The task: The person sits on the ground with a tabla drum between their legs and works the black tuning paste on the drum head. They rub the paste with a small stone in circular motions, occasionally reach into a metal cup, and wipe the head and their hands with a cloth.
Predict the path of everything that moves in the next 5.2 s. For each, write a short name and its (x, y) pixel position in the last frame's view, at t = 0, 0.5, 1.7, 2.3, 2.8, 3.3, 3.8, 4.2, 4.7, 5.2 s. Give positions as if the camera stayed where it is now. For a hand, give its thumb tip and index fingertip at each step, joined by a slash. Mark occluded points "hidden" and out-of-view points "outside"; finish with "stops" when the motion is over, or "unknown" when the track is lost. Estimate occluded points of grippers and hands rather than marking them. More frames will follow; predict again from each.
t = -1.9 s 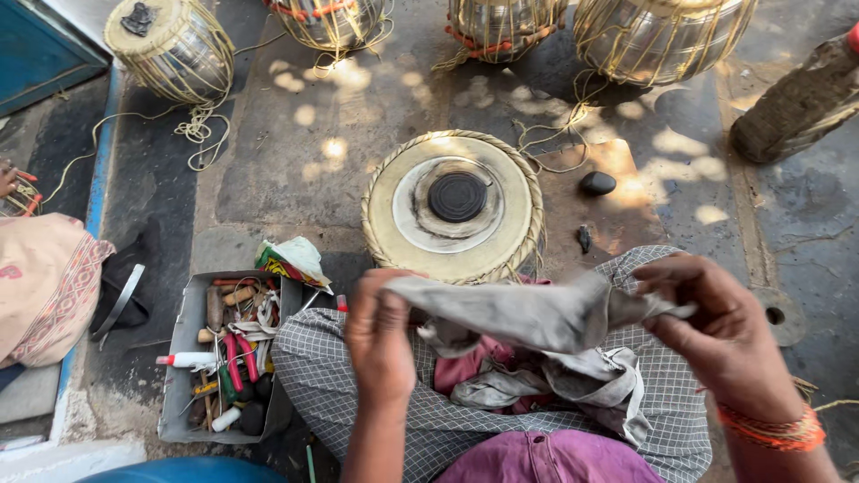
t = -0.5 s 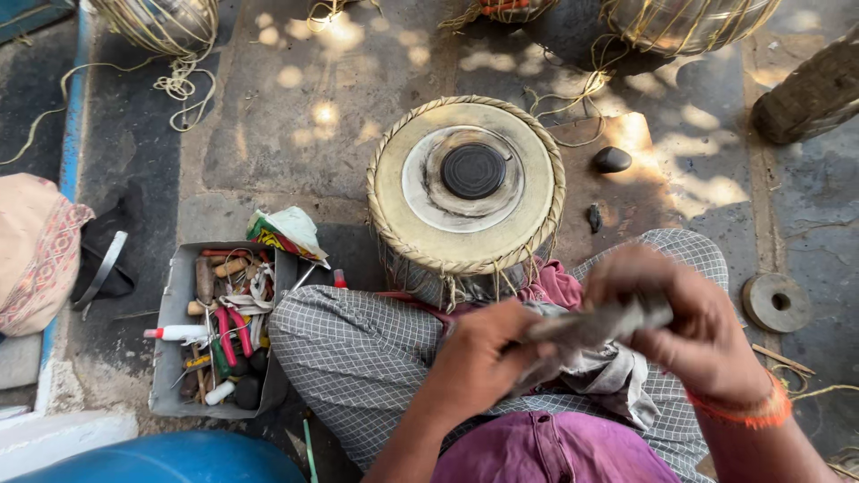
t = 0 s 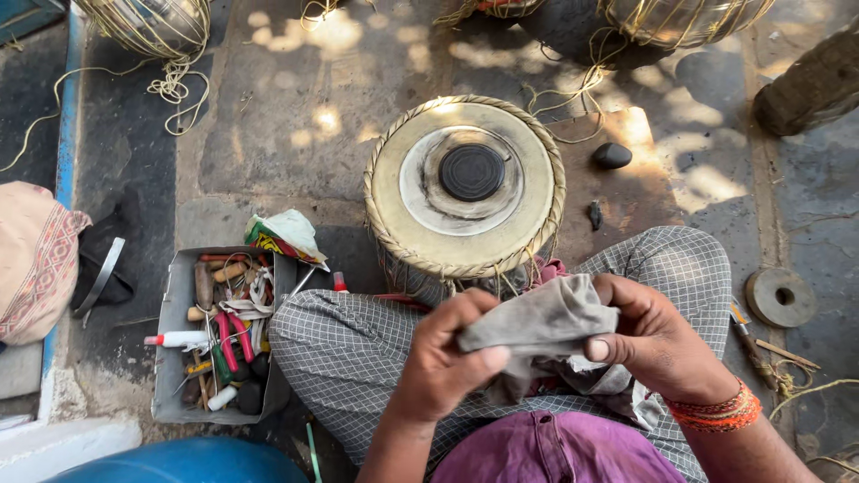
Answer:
tabla drum with cream head and black centre: (464, 193) (464, 193) (464, 193) (464, 193) (464, 193) (464, 193) (496, 222) (487, 223) (498, 223) (465, 200)
grey wiping cloth: (537, 326) (573, 352) (548, 306) (588, 282) (615, 332) (647, 309) (599, 262) (580, 268) (578, 302) (559, 298)
left hand: (504, 355)/(481, 349) (558, 365)/(550, 340) (496, 269)/(486, 261) (564, 318)/(597, 251) (585, 278)/(556, 303) (571, 293)/(564, 294) (429, 163)/(425, 150) (439, 173)/(436, 152) (437, 177)/(436, 155) (374, 183)/(369, 182)
right hand: (595, 348)/(595, 329) (572, 379)/(559, 309) (616, 351)/(609, 311) (606, 325)/(603, 287) (702, 369)/(650, 328) (745, 261)/(662, 238) (597, 203)/(577, 170) (561, 210)/(532, 185) (578, 268)/(558, 239) (602, 275)/(576, 250)

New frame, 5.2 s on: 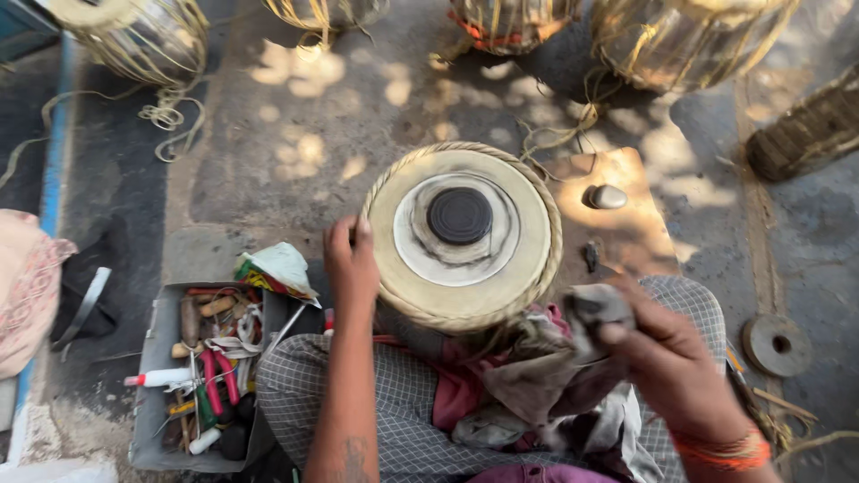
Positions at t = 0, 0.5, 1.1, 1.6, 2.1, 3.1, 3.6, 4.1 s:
tabla drum with cream head and black centre: (460, 240) (455, 244) (457, 255) (457, 255) (454, 248) (488, 281) stops
grey wiping cloth: (557, 356) (577, 354) (550, 370) (571, 332) (483, 320) (515, 235) (535, 273) (533, 317)
left hand: (368, 223)/(363, 220) (407, 289)/(364, 276) (511, 343)/(507, 355) (550, 357)/(534, 355) (401, 172)/(401, 155) (447, 212)/(444, 185) (443, 221)/(443, 191) (426, 209)/(428, 186)
right hand: (602, 334)/(575, 306) (646, 321)/(611, 316) (612, 305)/(578, 296) (633, 318)/(590, 284) (492, 332)/(478, 297) (532, 260)/(511, 244) (564, 301)/(541, 280) (546, 340)/(521, 317)

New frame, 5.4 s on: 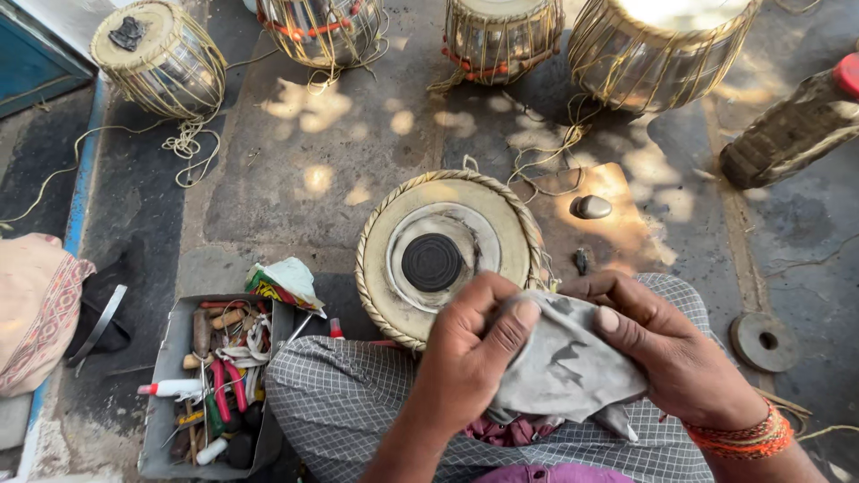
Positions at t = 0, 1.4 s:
tabla drum with cream head and black centre: (448, 258) (474, 269)
grey wiping cloth: (561, 362) (554, 325)
left hand: (530, 310)/(528, 318) (380, 219)/(373, 222)
right hand: (602, 327)/(570, 300) (538, 233)/(532, 216)

